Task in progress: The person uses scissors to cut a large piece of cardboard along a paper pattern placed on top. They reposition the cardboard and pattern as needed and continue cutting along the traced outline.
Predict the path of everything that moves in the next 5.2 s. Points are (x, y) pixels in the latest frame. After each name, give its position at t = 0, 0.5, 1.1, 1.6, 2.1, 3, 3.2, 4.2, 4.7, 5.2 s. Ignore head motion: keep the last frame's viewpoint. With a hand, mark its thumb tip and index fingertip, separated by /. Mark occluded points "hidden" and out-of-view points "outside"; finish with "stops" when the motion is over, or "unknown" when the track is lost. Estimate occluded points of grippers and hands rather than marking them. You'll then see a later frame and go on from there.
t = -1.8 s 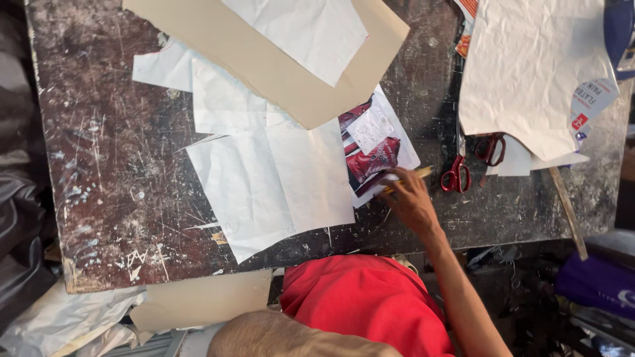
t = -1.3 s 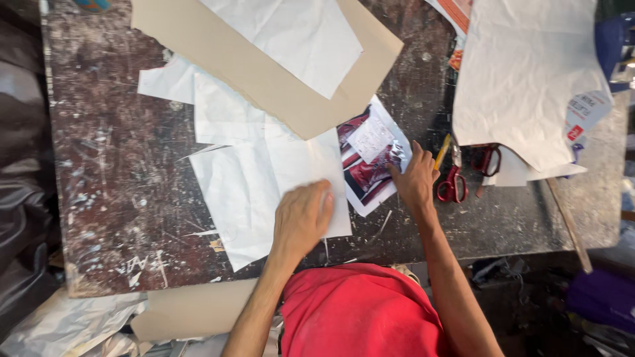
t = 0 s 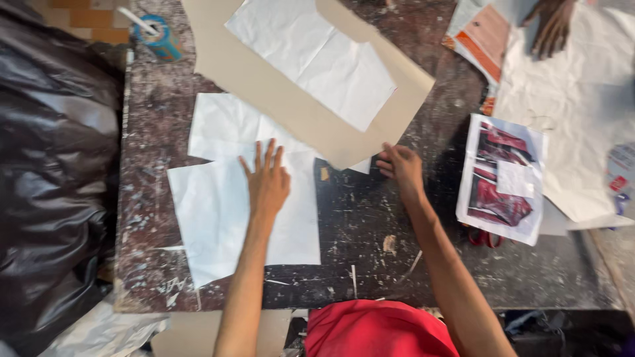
red-handled scissors: (480, 239) (480, 239) (480, 239) (480, 239) (480, 239) (473, 304) (439, 335) (391, 311) (393, 313) (387, 304)
large beige cardboard sheet: (308, 69) (308, 50) (319, 57) (352, 96) (381, 149) (366, 195) (361, 198) stops
narrow white paper pattern: (313, 58) (309, 44) (322, 53) (356, 100) (365, 142) (366, 160) stops
wide white paper pattern: (243, 216) (243, 216) (226, 232) (194, 240) (186, 231) stops
folded white paper pattern: (253, 129) (253, 129) (237, 139) (199, 141) (189, 145) stops
left hand: (284, 168)/(280, 146) (318, 170)/(323, 151) (294, 169)/(295, 156) (261, 172)/(260, 162) (311, 190)/(314, 171) (368, 278)/(356, 255) (369, 277)/(355, 255) (351, 265)/(359, 262) (351, 263)/(358, 259) (351, 266)/(358, 264)
right hand: (386, 143)/(386, 146) (366, 125)/(413, 104) (399, 121)/(419, 109) (390, 209)/(410, 182) (412, 276)/(416, 255) (467, 327)/(465, 327) outside (397, 320)/(398, 334) (403, 323)/(404, 338) (399, 310)/(400, 335)

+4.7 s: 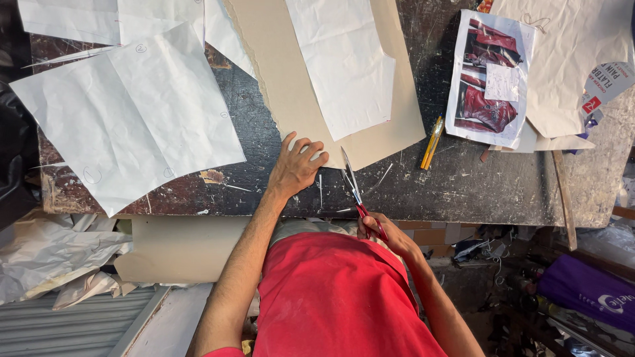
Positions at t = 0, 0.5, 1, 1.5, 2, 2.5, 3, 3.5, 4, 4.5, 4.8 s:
red-handled scissors: (357, 199) (352, 189) (347, 177) (343, 166) (345, 163) (349, 163) (348, 155) (338, 142) (332, 131) (324, 114) (318, 104)
large beige cardboard sheet: (327, 61) (329, 63) (330, 59) (328, 53) (312, 42) (319, 45) (318, 46) (318, 46) (315, 40) (310, 22) (308, 22)
left hand: (319, 163)/(327, 155) (319, 165)/(326, 161) (318, 167)/(326, 162) (319, 168)/(325, 162) (297, 11)/outside (313, 19)/outside (313, 20)/outside (314, 18)/outside outside outside outside
right hand: (367, 217)/(367, 235) (364, 203)/(363, 231) (359, 192)/(360, 218) (341, 179)/(358, 204) (342, 178)/(360, 201) (344, 175)/(365, 197) (340, 162)/(358, 188) (337, 146)/(346, 175) (331, 136)/(346, 162) (320, 115)/(328, 144) (314, 108)/(332, 138)

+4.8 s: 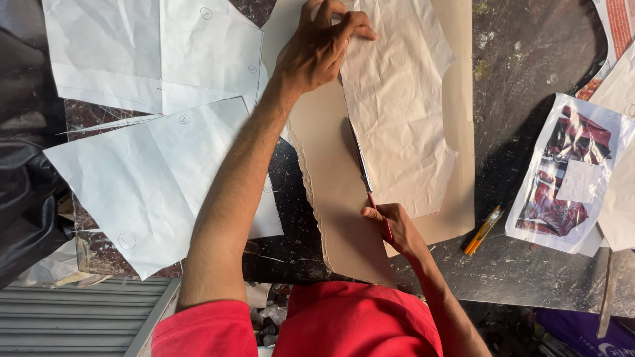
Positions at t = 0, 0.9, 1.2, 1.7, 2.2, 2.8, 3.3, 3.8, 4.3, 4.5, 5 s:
red-handled scissors: (366, 184) (361, 154) (358, 136) (354, 116) (346, 96) (343, 81) (357, 166) (443, 334) (418, 293) (412, 287) (402, 292)
large beige cardboard sheet: (377, 121) (374, 108) (372, 102) (372, 99) (368, 98) (372, 111) (364, 119) (367, 153) (367, 156) (365, 154) (361, 160)
left hand: (346, 32)/(366, 22) outside outside outside outside outside (297, 44)/(318, 20) (385, 268)/(395, 236) (381, 279)/(395, 253) (376, 278)/(400, 257) (378, 277)/(399, 258)
right hand: (365, 209)/(378, 231) (363, 169)/(380, 195) (363, 152)/(372, 181) (357, 132)/(376, 162) (349, 112)/(369, 148) (348, 91)/(360, 133) (364, 181)/(361, 215) (445, 356)/outside (414, 315)/(406, 328) (404, 311)/(397, 322) (395, 312)/(384, 324)

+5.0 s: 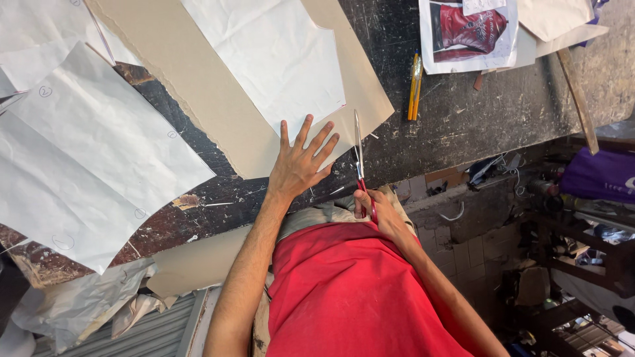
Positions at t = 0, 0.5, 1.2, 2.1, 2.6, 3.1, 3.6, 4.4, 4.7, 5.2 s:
red-handled scissors: (359, 171) (359, 171) (354, 157) (350, 127) (348, 113) (348, 114) (346, 112) (343, 99) (342, 98) (338, 90)
large beige cardboard sheet: (248, 50) (250, 55) (250, 51) (247, 48) (247, 47) (249, 48) (246, 49) (243, 50) (241, 49) (234, 42)
right hand: (356, 189)/(359, 211) (348, 190)/(361, 213) (344, 176)/(359, 201) (339, 144)/(355, 174) (337, 130)/(352, 161) (338, 131)/(351, 162) (335, 126)/(350, 158) (333, 111)/(347, 149) (331, 106)/(347, 144) (325, 96)/(341, 137)

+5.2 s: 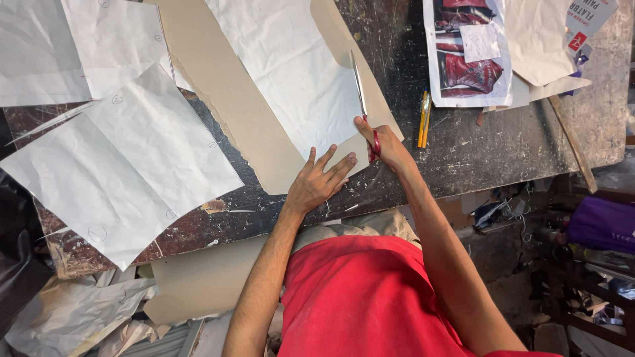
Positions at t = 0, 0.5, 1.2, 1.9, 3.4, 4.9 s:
red-handled scissors: (363, 109) (361, 106) (373, 156) (371, 137) (372, 142) (359, 138)
large beige cardboard sheet: (278, 67) (274, 71) (259, 87) (264, 89) (268, 92) (270, 96)
narrow white paper pattern: (291, 64) (287, 68) (278, 80) stops
left hand: (348, 182)/(358, 157) (337, 196)/(352, 172) (296, 220)/(305, 202) (332, 135)/(321, 103) (343, 155)/(328, 112) (343, 155)/(329, 118)
right hand: (353, 112)/(362, 152) (348, 105)/(358, 148) (384, 170)/(402, 193) (381, 151)/(401, 165) (379, 155)/(402, 170) (362, 156)/(384, 173)

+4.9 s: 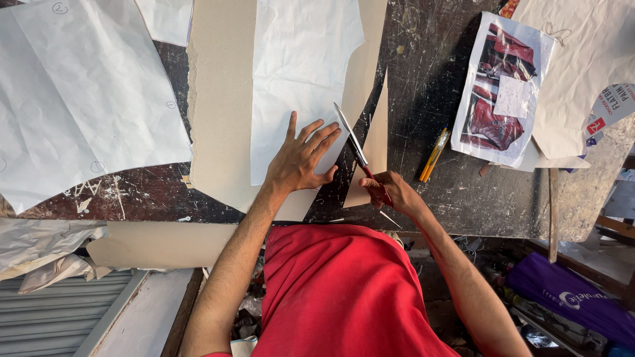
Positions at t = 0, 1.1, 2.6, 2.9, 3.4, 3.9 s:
red-handled scissors: (361, 159) (344, 162) (337, 157) (338, 155) (335, 150) (330, 148)
large beige cardboard sheet: (284, 84) (279, 85) (277, 78) (275, 76) (273, 75) (294, 39)
left hand: (340, 169)/(338, 129) (338, 168)/(335, 124) (336, 173)/(334, 126) (329, 167)/(333, 127) (329, 175)/(330, 126) (323, 174)/(330, 128)
right hand: (359, 179)/(374, 200) (337, 173)/(342, 202) (326, 169)/(334, 199) (329, 166)/(335, 201) (328, 158)/(329, 189) (315, 162)/(315, 195)

